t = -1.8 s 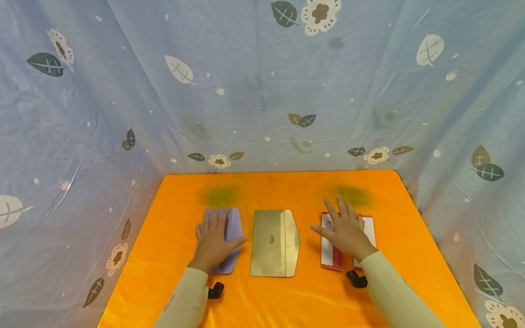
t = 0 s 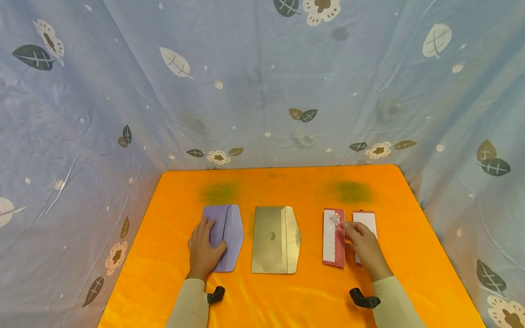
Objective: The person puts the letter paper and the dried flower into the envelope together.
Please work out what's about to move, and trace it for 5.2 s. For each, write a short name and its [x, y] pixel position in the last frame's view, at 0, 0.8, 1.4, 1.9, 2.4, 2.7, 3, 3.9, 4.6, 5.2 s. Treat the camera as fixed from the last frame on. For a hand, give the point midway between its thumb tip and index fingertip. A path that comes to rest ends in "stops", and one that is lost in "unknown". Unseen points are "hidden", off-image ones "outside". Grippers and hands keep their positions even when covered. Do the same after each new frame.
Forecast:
red and white folded letter paper with flower decoration: [334, 238] [330, 239] [325, 238] [324, 238] [323, 236] [318, 236] [313, 237] [304, 237] [298, 237] [293, 236]
right hand: [345, 226] [343, 231] [338, 233] [335, 238] [335, 238] [331, 239] [327, 240] [317, 239] [311, 239] [305, 239]

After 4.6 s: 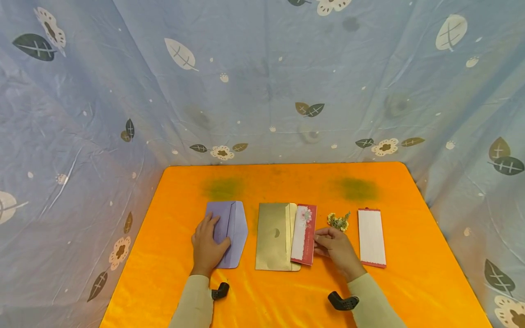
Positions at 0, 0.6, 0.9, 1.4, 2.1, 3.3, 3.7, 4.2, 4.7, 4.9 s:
red and white folded letter paper with flower decoration: [304, 235] [298, 234] [295, 234] [290, 235] [285, 235] [276, 236] [272, 235] [268, 236] stops
right hand: [316, 236] [311, 237] [307, 237] [303, 237] [298, 237] [287, 237] [284, 236] [279, 237] stops

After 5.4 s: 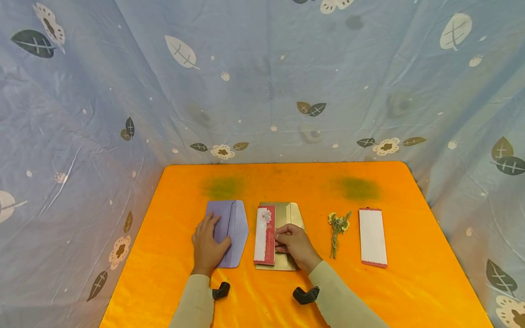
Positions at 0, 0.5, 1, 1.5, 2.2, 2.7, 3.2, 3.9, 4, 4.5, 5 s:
red and white folded letter paper with flower decoration: [264, 235] [261, 235] [257, 235] [254, 237] [249, 237] [246, 236] [243, 236] [239, 236] [238, 236] [236, 235] [234, 235]
right hand: [276, 236] [272, 236] [268, 236] [264, 237] [259, 238] [255, 237] [252, 236] [248, 236] [248, 236] [245, 235] [243, 234]

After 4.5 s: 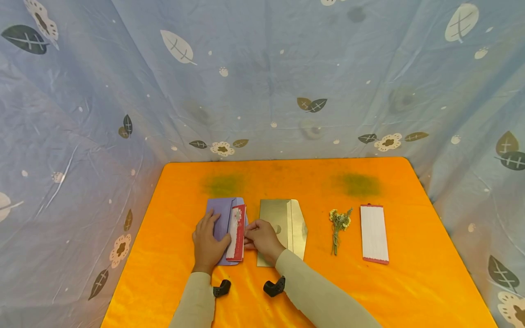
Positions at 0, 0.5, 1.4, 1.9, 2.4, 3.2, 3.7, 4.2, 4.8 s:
right hand: [245, 233] [243, 232] [240, 231] [238, 233] [236, 235] [233, 237] [232, 236] [231, 242] [229, 240]

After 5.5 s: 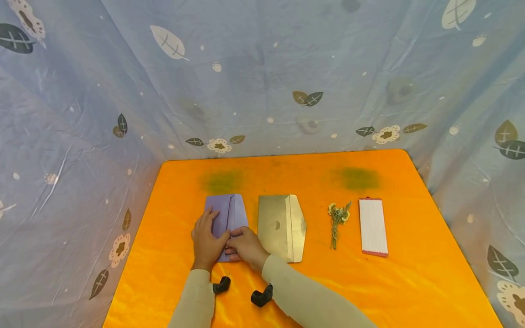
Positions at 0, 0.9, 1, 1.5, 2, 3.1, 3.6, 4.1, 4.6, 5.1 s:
right hand: [228, 240] [240, 234] [241, 233] [247, 231] [254, 228] [272, 226] [278, 226] [285, 224] [291, 223] [298, 221]

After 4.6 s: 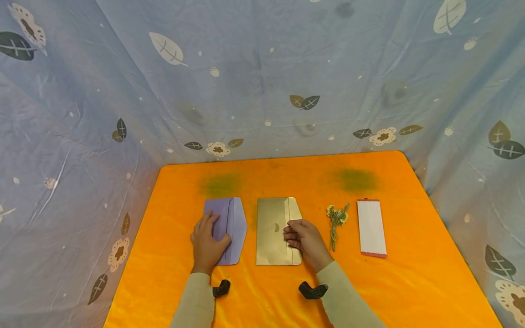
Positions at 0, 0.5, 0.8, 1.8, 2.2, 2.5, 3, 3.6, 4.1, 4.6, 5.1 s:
dried yellow flower sprig: [336, 221] [336, 221] [336, 221] [336, 221] [335, 221] [336, 221] [333, 222] [325, 224] [325, 225] [320, 224] [316, 222]
right hand: [290, 225] [297, 223] [302, 221] [344, 210] [351, 209] [351, 211] [343, 211] [335, 216] [335, 217] [333, 214] [327, 217]

